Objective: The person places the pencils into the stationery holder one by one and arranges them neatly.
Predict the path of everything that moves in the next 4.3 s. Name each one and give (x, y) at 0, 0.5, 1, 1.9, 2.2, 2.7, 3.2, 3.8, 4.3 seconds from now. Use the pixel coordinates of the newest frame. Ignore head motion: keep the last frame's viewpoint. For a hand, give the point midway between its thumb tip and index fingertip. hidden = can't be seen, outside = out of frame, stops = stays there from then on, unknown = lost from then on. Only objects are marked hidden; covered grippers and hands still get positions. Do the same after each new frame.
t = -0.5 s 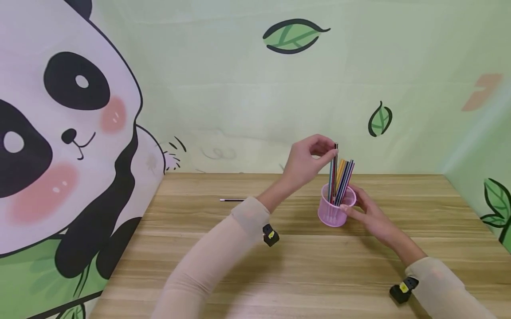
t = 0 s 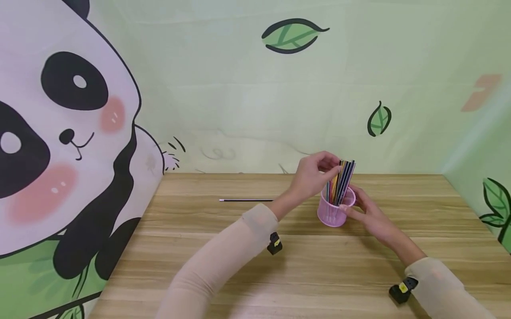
black pencil with white eraser: (247, 200) (247, 200) (247, 200) (247, 200) (246, 200) (247, 201) (247, 202) (259, 200) (281, 196)
left hand: (331, 165) (330, 164) (316, 170) (270, 190) (266, 196) (265, 199) (265, 198) (277, 191) (297, 181)

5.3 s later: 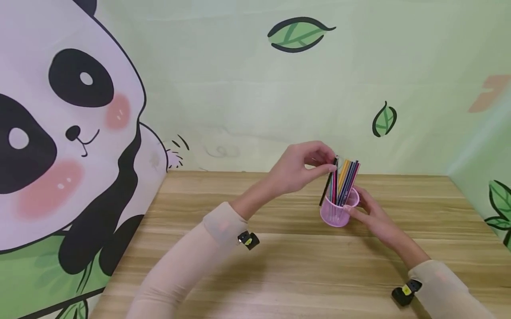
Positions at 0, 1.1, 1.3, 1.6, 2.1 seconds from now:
black pencil with white eraser: (328, 182) (342, 186) (342, 186) (340, 189) (337, 187)
left hand: (325, 164) (337, 163) (337, 164) (335, 167) (319, 170)

